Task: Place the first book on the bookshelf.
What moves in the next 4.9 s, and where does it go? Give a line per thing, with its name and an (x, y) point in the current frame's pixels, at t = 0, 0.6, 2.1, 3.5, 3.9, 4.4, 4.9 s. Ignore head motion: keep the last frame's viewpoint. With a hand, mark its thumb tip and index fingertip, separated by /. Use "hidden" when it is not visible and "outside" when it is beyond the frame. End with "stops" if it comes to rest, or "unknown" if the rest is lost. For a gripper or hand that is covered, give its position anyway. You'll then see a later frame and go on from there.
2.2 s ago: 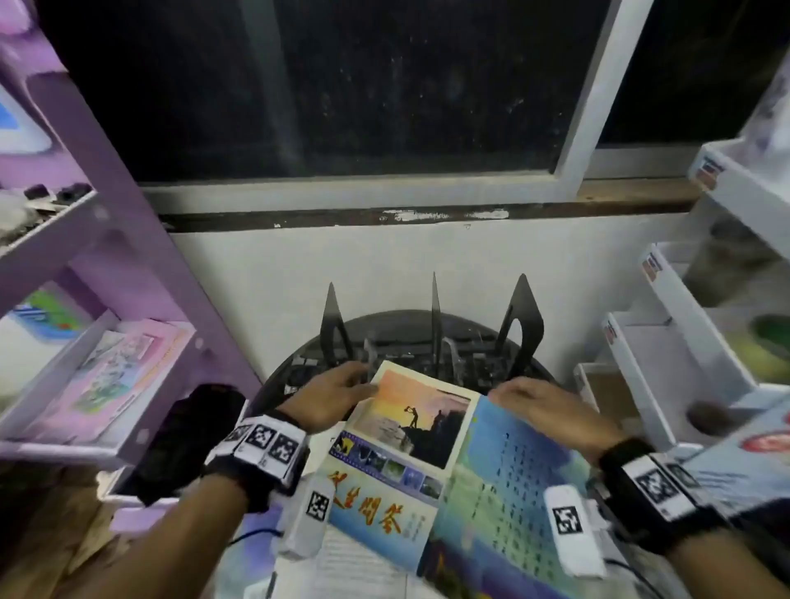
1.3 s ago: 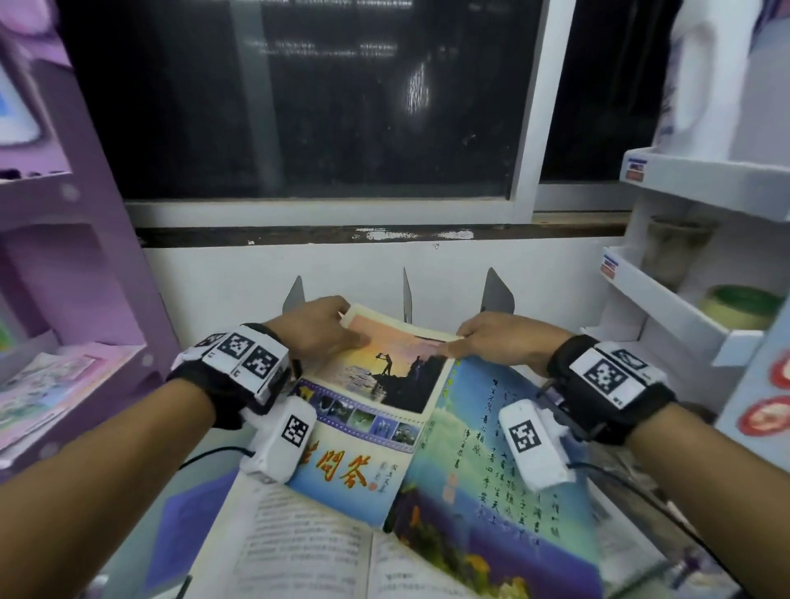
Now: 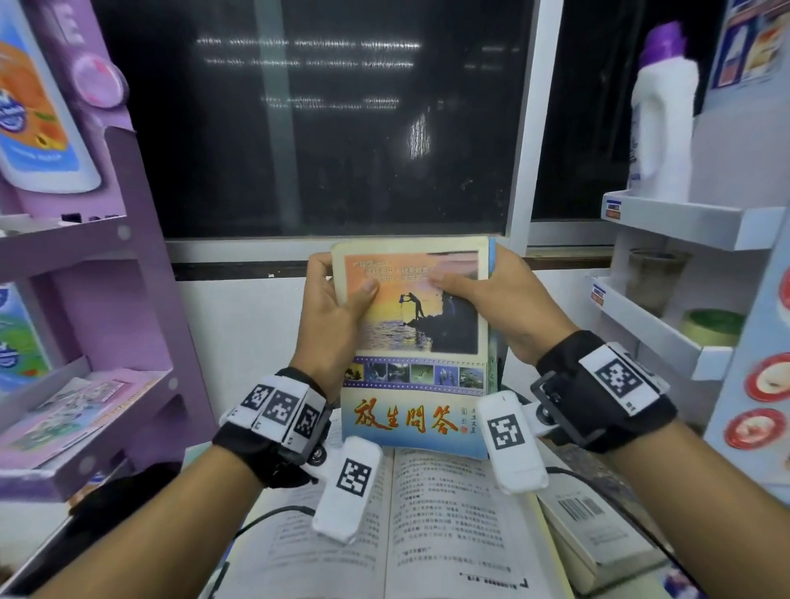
blue book with sunset cover: (415, 348) (408, 338) (374, 312) (309, 343) (302, 343) stops
left hand: (373, 278)/(355, 264) (391, 278)/(371, 224) (308, 298)/(307, 291) (304, 322)/(313, 311) (303, 335)/(310, 317) (301, 338)/(307, 322) (300, 342)/(309, 324)
right hand: (430, 267)/(441, 258) (423, 265)/(420, 230) (391, 252)/(389, 229) (299, 310)/(313, 306) (287, 315)/(307, 300) stops

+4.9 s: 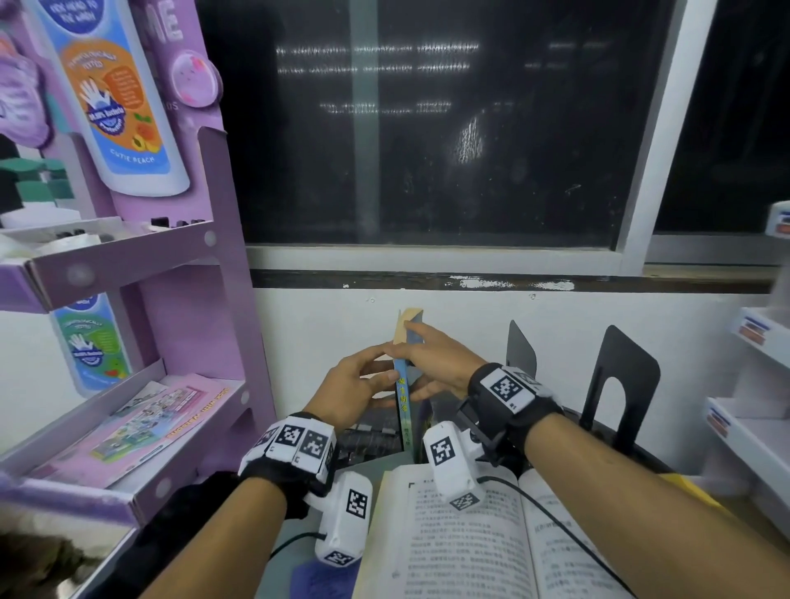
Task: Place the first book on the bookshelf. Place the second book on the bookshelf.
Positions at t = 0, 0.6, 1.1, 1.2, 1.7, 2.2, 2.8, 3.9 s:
blue book with sunset cover: (405, 385) (452, 412) stops
pale yellow paperback: (509, 537) (509, 537) (509, 537) (509, 537) (491, 554) (491, 562) (488, 510) (503, 403)
left hand: (395, 373)/(404, 351) (388, 375)/(396, 356) (452, 454)/(436, 436) (452, 472)/(438, 452) (459, 509)/(425, 463) (444, 514)/(423, 484) (433, 449)/(416, 414) (494, 378)/(469, 338)
right hand: (382, 346)/(405, 320) (415, 375)/(426, 362) (568, 452)/(574, 451) (597, 471)/(612, 464) (616, 529)/(624, 512) (609, 537)/(626, 509) (610, 461)/(610, 432) (606, 358)/(592, 325)

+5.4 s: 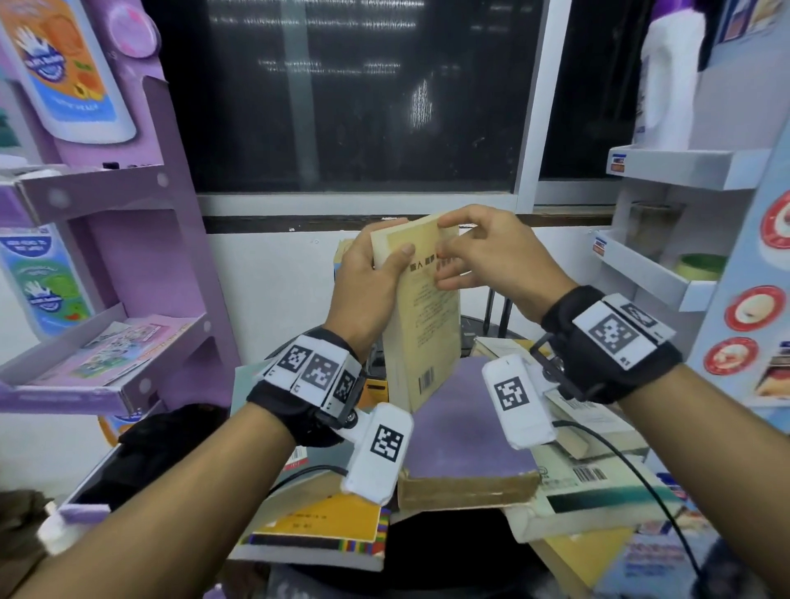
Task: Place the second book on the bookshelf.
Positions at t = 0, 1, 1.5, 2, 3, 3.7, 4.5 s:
pale yellow paperback: (420, 311) (435, 311) (444, 319) (430, 323) (400, 277) (362, 284) (354, 292)
left hand: (411, 238)/(411, 222) (373, 227)/(380, 235) (383, 228)/(401, 236) (372, 226)/(397, 236) (341, 250)/(342, 240) (346, 260)/(348, 252) (343, 258)/(345, 251)
right hand: (435, 237)/(435, 225) (439, 251)/(453, 224) (439, 264)/(421, 224) (422, 261)/(406, 231) (402, 224)/(406, 200) (359, 242)/(366, 221) (348, 263)/(353, 247)

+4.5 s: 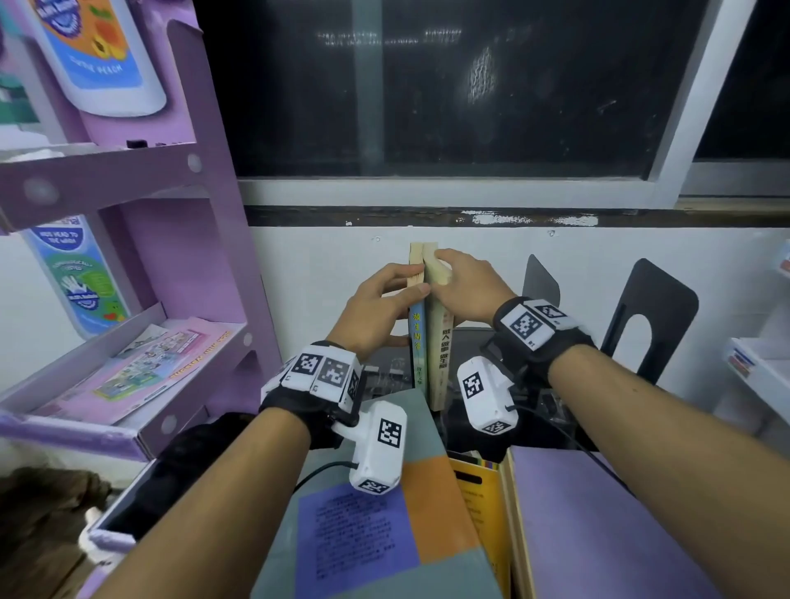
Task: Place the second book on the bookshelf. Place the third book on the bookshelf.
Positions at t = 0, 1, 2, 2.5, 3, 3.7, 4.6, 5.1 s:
grey book with purple and orange squares: (377, 519) (377, 519) (377, 519) (377, 519) (377, 519) (370, 497) (356, 482) (342, 426)
left hand: (425, 282)/(427, 269) (422, 288)/(423, 274) (422, 289)/(424, 270) (404, 309)/(385, 288) (355, 385)/(336, 365) (339, 491)/(287, 438) (311, 497)/(290, 468) (297, 459)/(273, 386)
right hand: (428, 282)/(433, 257) (420, 332)/(423, 264) (418, 331)/(435, 258) (429, 333)/(446, 283) (381, 408)/(428, 353) (370, 490)/(420, 435) (399, 513)/(426, 425) (385, 467)/(417, 353)

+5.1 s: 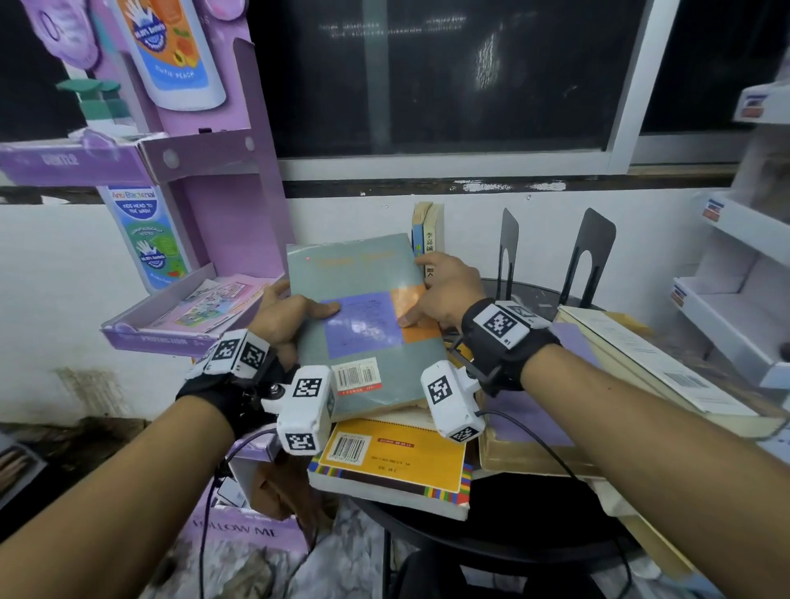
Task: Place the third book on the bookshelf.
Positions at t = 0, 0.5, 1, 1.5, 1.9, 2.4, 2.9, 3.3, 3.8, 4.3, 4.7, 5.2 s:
grey book with purple and orange squares: (364, 324) (375, 299) (383, 299) (402, 246) (482, 239) (545, 263) (549, 272) (534, 269) (515, 245) (478, 231) (461, 232) (452, 253)
left hand: (341, 313)/(321, 283) (342, 293)/(324, 256) (347, 277)/(334, 244) (355, 168)/(357, 163) (438, 146)/(438, 152) (512, 178)/(503, 159) (505, 129)/(530, 158) (486, 124)/(502, 146) (442, 163)/(446, 154) (439, 211)/(438, 204) (429, 216)/(430, 206) (431, 214)/(431, 206)
right hand: (394, 321)/(414, 261) (388, 264)/(423, 217) (405, 244)/(403, 191) (416, 164)/(426, 113) (497, 141)/(513, 93) (560, 171)/(575, 125) (543, 176)/(558, 132) (542, 175)/(550, 133) (515, 160)/(533, 120) (480, 166)/(491, 153) (457, 179)/(464, 168) (447, 198)/(457, 191)

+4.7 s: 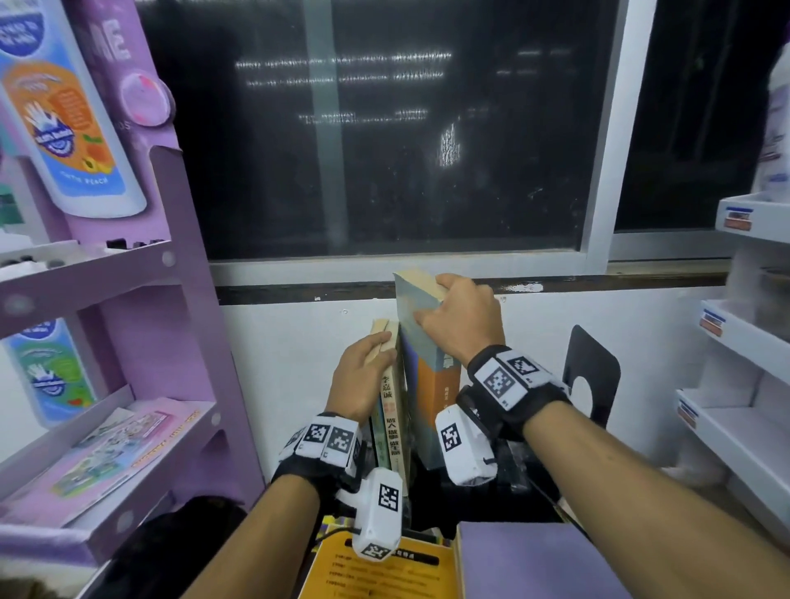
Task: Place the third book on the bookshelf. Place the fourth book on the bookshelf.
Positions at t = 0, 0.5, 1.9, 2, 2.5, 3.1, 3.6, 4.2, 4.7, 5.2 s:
grey book with purple and orange squares: (430, 371) (419, 394) (407, 405) (407, 406) (405, 407) (406, 407) (417, 412) stops
thick purple book: (533, 562) (533, 562) (533, 562) (533, 562) (533, 562) (533, 562) (533, 562) (533, 562) (533, 562) (523, 584)
left hand: (389, 348)/(390, 331) (391, 346)/(391, 331) (402, 402)/(377, 343) (402, 402)/(377, 342) (398, 399)/(376, 343) (399, 401)/(375, 344) (398, 404)/(368, 343) (423, 434)/(385, 378) (540, 580)/(460, 500) outside
right hand: (420, 311)/(428, 294) (409, 331)/(422, 318) (377, 358)/(403, 324) (377, 358)/(402, 327) (371, 362)/(402, 318) (379, 371)/(406, 319) (406, 378)/(422, 337) (502, 490)/(505, 459) (567, 592)/(586, 553) outside

